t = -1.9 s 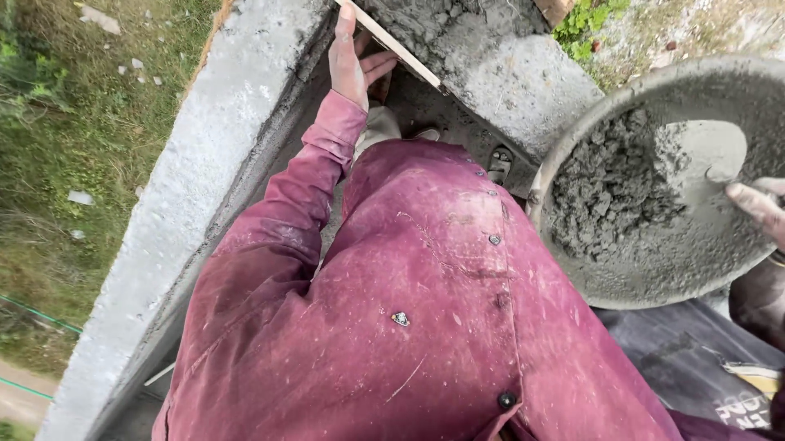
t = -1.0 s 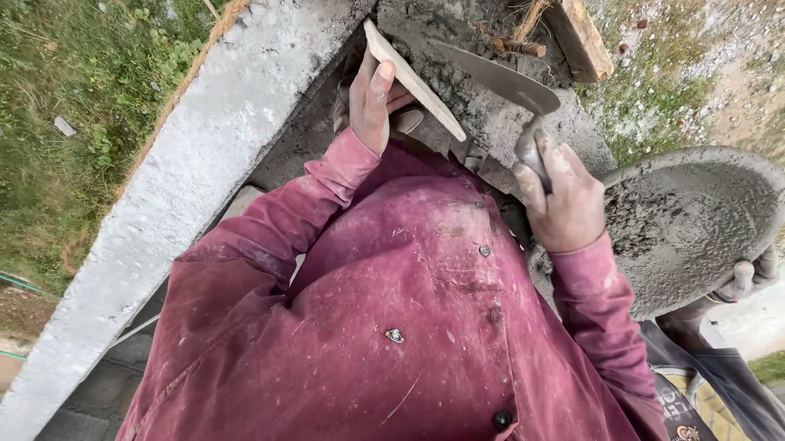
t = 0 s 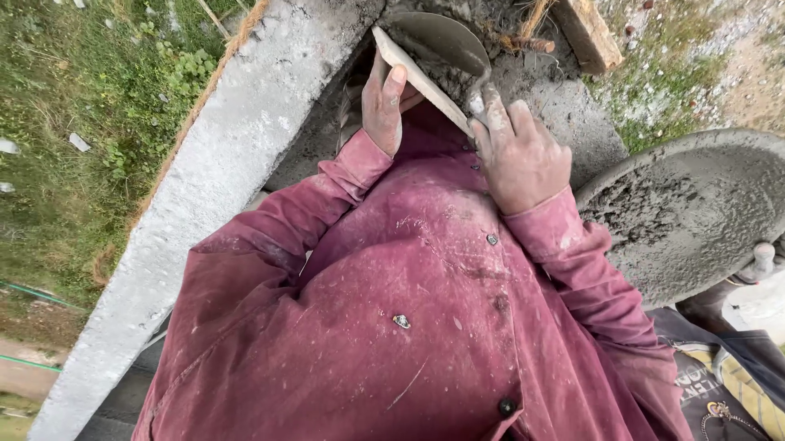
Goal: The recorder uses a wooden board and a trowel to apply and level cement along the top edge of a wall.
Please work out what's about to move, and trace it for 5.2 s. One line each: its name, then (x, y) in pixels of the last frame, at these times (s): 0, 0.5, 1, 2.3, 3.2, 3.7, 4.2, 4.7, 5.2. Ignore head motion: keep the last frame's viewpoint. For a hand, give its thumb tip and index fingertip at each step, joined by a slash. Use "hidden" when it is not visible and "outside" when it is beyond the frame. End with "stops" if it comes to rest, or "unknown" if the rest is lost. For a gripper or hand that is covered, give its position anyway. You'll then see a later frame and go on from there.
flat wooden board: (422, 83) (421, 87) (426, 85) (421, 76) (408, 63) (409, 71) (405, 76) (417, 79) (416, 78)
metal trowel: (454, 51) (454, 62) (491, 87) hidden hidden hidden (679, 198) (633, 205) (574, 111)
left hand: (396, 72)/(392, 36) (394, 72)/(397, 42) (388, 68)/(398, 49) (394, 76)/(406, 36) (377, 73)/(385, 26) (378, 86)/(368, 29) (373, 72)/(352, 40) (378, 61)/(385, 35) (378, 60)/(380, 28)
right hand: (475, 126)/(492, 96) (479, 130)/(490, 106) (510, 162)/(521, 143) (676, 277)/(683, 281) (687, 270)/(687, 279) unknown

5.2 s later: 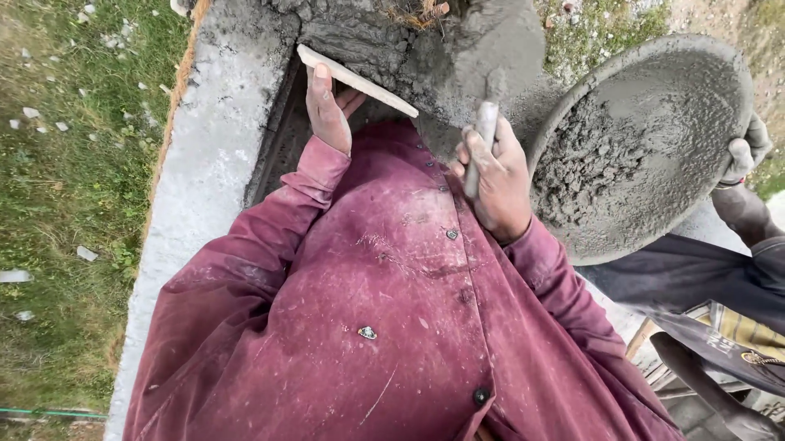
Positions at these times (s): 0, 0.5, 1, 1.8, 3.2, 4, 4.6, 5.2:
metal trowel: (494, 61) (473, 93) (448, 61) (464, 49) (455, 83) (378, 36) (471, 50) (455, 46)
right hand: (473, 134)/(474, 120) (480, 149)/(461, 138) (440, 108)/(430, 104) (485, 69)/(488, 102) (503, 122)/(504, 138) (417, 89)/(419, 58) (493, 104)/(509, 79) (473, 103)/(486, 78)

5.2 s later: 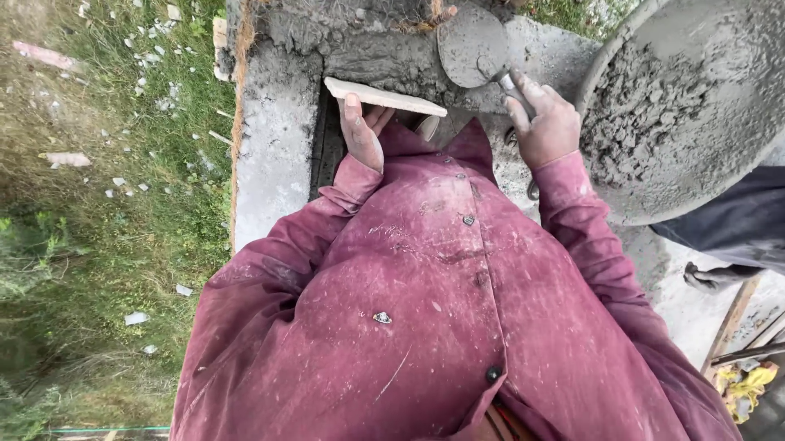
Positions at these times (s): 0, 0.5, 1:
metal trowel: (478, 53) (475, 76) (522, 98)
right hand: (507, 101)/(516, 75) (516, 119)/(526, 99) (563, 120)/(574, 96)

